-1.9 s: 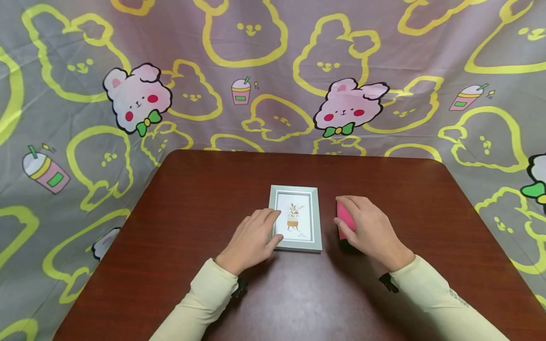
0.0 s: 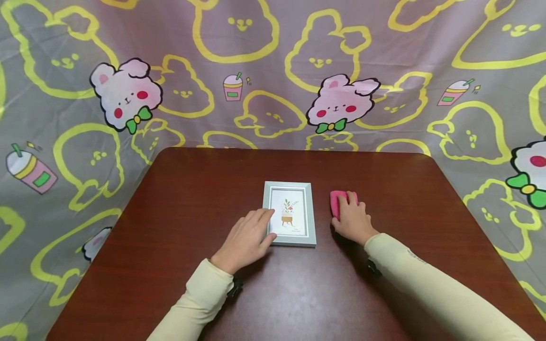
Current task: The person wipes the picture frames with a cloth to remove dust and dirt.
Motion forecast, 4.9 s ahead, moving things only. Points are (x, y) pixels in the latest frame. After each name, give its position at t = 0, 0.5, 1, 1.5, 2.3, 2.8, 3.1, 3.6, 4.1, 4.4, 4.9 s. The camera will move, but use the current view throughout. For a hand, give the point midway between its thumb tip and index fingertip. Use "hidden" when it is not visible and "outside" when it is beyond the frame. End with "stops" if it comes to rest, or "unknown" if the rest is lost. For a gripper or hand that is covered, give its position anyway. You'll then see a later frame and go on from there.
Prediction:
pink cloth: (343, 207) (350, 197) (346, 195) (337, 195) (305, 198) (304, 201) (305, 198) (302, 182) (278, 178) (276, 181) (294, 181)
right hand: (337, 207) (350, 192) (346, 189) (337, 192) (302, 204) (300, 206) (300, 204) (298, 186) (278, 181) (275, 186) (293, 187)

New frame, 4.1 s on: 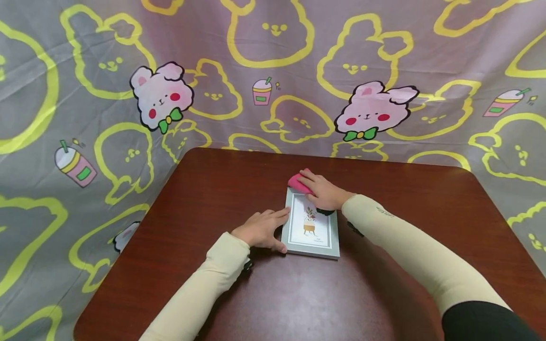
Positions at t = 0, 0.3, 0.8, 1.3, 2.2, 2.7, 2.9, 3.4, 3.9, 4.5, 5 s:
pink cloth: (303, 185) (300, 187) (319, 189) (295, 187) (314, 187) (330, 188) (332, 189) (306, 186) (310, 185) (329, 187) (317, 186)
left hand: (289, 232) (289, 232) (289, 232) (288, 233) (297, 232) stops
right hand: (302, 187) (299, 192) (317, 194) (295, 194) (314, 193) (329, 194) (331, 194) (305, 191) (309, 192) (330, 192) (316, 193)

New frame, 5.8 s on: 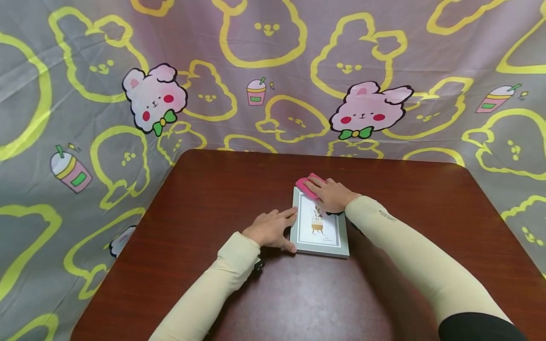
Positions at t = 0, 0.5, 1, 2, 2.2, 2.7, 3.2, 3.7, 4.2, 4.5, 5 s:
pink cloth: (310, 187) (320, 187) (305, 186) (318, 187) (320, 187) (313, 187) (301, 185) (312, 185) (321, 185) (318, 184) (300, 184)
right hand: (309, 192) (320, 193) (304, 192) (317, 192) (320, 192) (311, 192) (299, 189) (311, 191) (319, 191) (316, 191) (298, 188)

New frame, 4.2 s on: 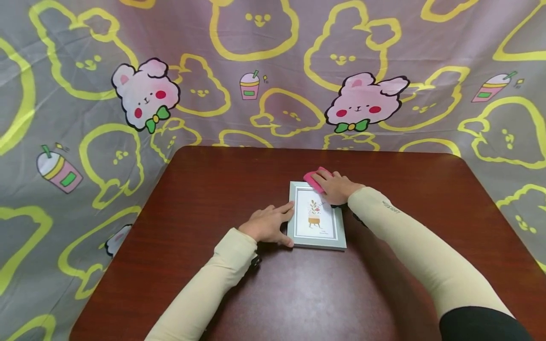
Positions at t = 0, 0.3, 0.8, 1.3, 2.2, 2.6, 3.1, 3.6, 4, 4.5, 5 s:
pink cloth: (317, 180) (314, 179) (296, 179) (307, 179) (317, 179) (302, 179) (299, 179) (323, 179) (320, 178) (293, 178) (299, 179)
right hand: (316, 186) (312, 186) (294, 184) (306, 185) (316, 186) (300, 184) (299, 185) (322, 184) (319, 184) (293, 183) (299, 183)

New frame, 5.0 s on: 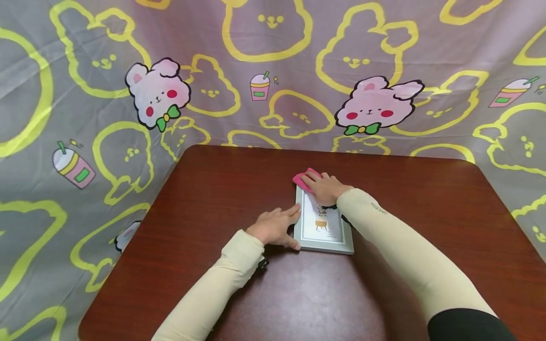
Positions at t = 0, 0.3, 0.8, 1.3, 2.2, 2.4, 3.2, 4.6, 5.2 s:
pink cloth: (307, 181) (331, 182) (335, 183) (340, 186) (347, 207) (346, 206) (340, 195) stops
right hand: (307, 185) (330, 187) (334, 186) (340, 186) (345, 209) (344, 208) (341, 198) stops

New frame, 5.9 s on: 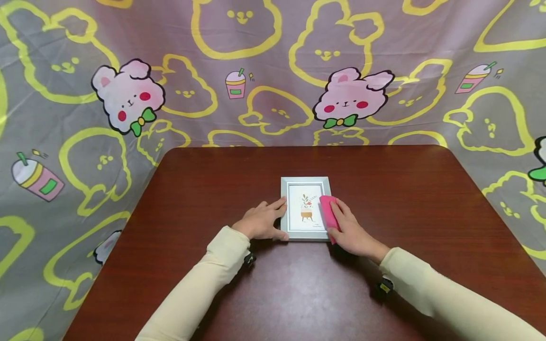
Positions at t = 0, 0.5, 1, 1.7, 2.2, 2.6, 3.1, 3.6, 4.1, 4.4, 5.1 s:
pink cloth: (330, 214) (326, 198) (322, 181) (327, 202) (331, 215) (327, 198) (324, 182) (325, 190) (330, 210) (327, 204) (323, 179)
right hand: (330, 214) (327, 198) (323, 182) (328, 202) (330, 215) (328, 199) (325, 182) (326, 191) (329, 211) (328, 206) (324, 180)

